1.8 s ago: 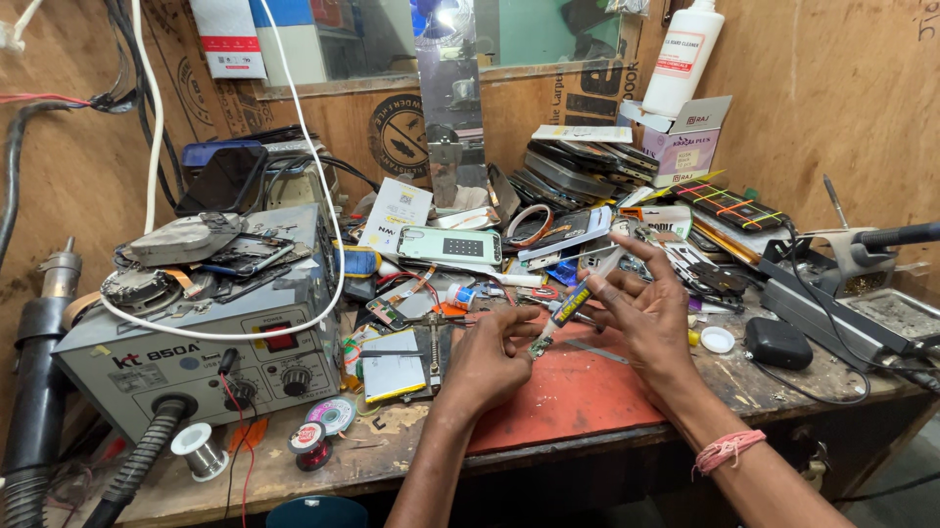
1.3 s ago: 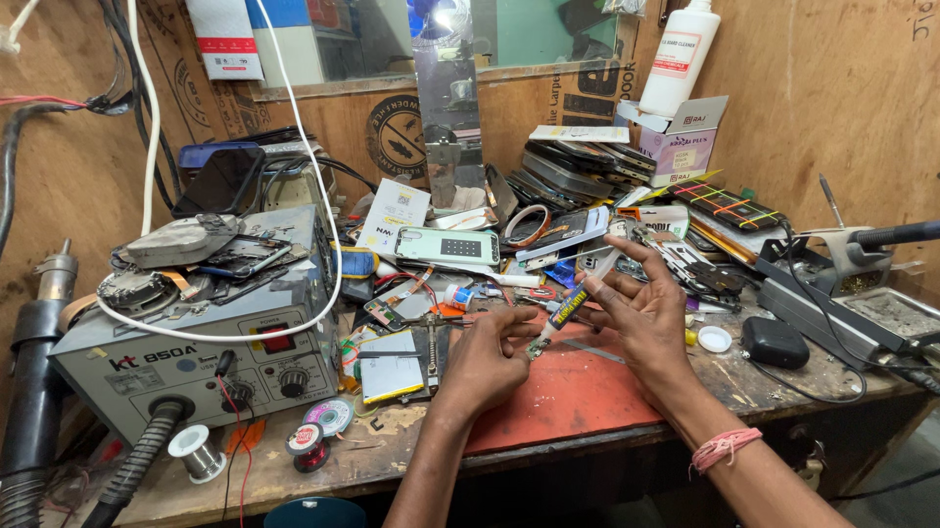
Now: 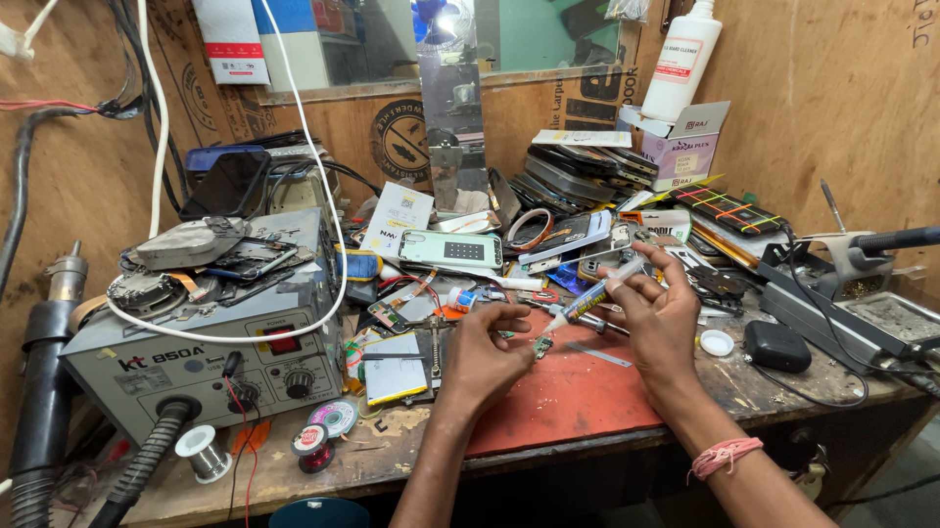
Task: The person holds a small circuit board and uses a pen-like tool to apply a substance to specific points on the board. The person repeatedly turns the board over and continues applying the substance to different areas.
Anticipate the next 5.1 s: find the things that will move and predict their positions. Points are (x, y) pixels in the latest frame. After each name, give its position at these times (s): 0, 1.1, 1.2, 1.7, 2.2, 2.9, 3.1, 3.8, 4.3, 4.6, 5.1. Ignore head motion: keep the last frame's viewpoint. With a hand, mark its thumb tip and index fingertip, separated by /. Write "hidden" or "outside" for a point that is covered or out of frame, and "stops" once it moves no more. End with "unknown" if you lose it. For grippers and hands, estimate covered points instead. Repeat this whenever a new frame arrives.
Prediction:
paste syringe with blue and yellow label: (590, 298) (575, 306) (575, 306) (573, 306) (611, 283) (604, 298) stops
left hand: (524, 353)/(522, 314) (515, 359)/(528, 316) (518, 358)/(527, 315) (520, 361)/(527, 317) (514, 354)/(525, 312) (517, 346)/(523, 309) (513, 343)/(514, 310) (532, 358)/(517, 343) stops
right hand: (612, 283)/(631, 246) (596, 291)/(612, 247) (595, 290)/(611, 245) (583, 298)/(598, 246) (643, 268)/(677, 257) (613, 293)/(632, 272) (586, 299)/(594, 296) (583, 351)/(584, 343) (574, 351)/(586, 340) (573, 325)/(583, 316) (559, 347)/(569, 339)

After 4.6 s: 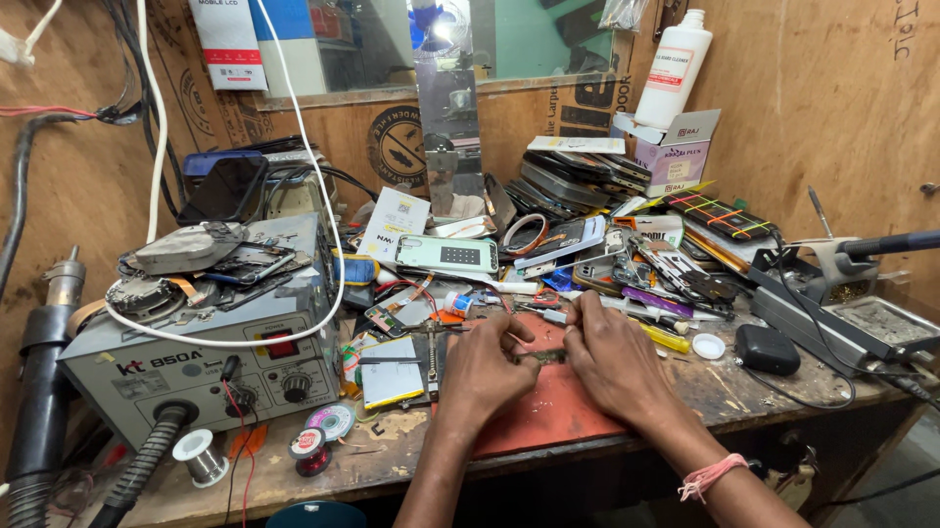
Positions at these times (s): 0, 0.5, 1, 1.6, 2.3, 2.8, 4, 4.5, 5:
right hand: (571, 327)/(580, 317) (556, 348)/(566, 340) (556, 344)/(565, 338) (555, 344)/(567, 331) (569, 336)/(556, 327) (561, 346)/(561, 336) stops

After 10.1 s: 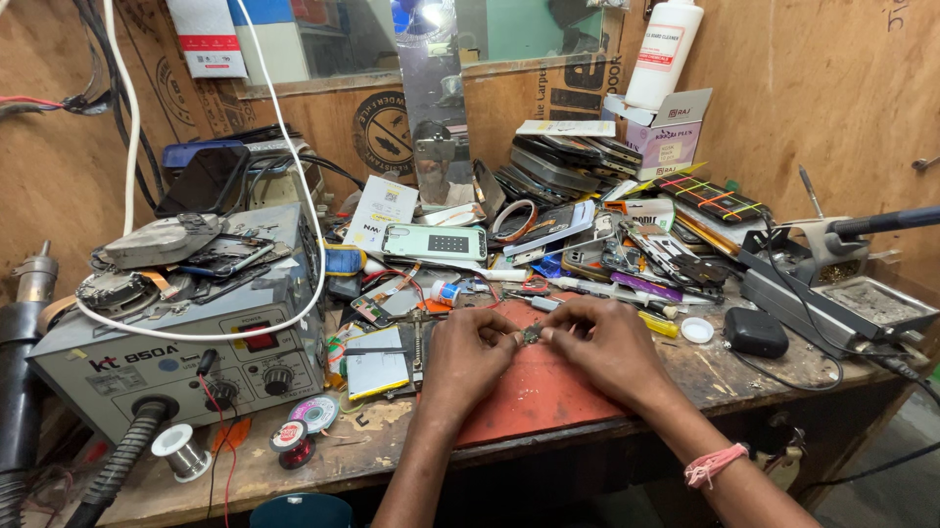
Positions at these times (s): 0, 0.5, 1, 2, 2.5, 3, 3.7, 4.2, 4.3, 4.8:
small green circuit board: (530, 334) (529, 336) (533, 334) (533, 333) (533, 335) (533, 310) (526, 338) (529, 332) (529, 332) (524, 325)
right hand: (547, 335)/(548, 327) (553, 334)/(554, 327) (554, 335)/(556, 329) (555, 326)/(557, 321) (546, 327)/(547, 317) (557, 307)/(556, 306) (566, 302)/(558, 304) (560, 314)/(562, 313) (558, 315)/(561, 312) (550, 329)/(553, 325)

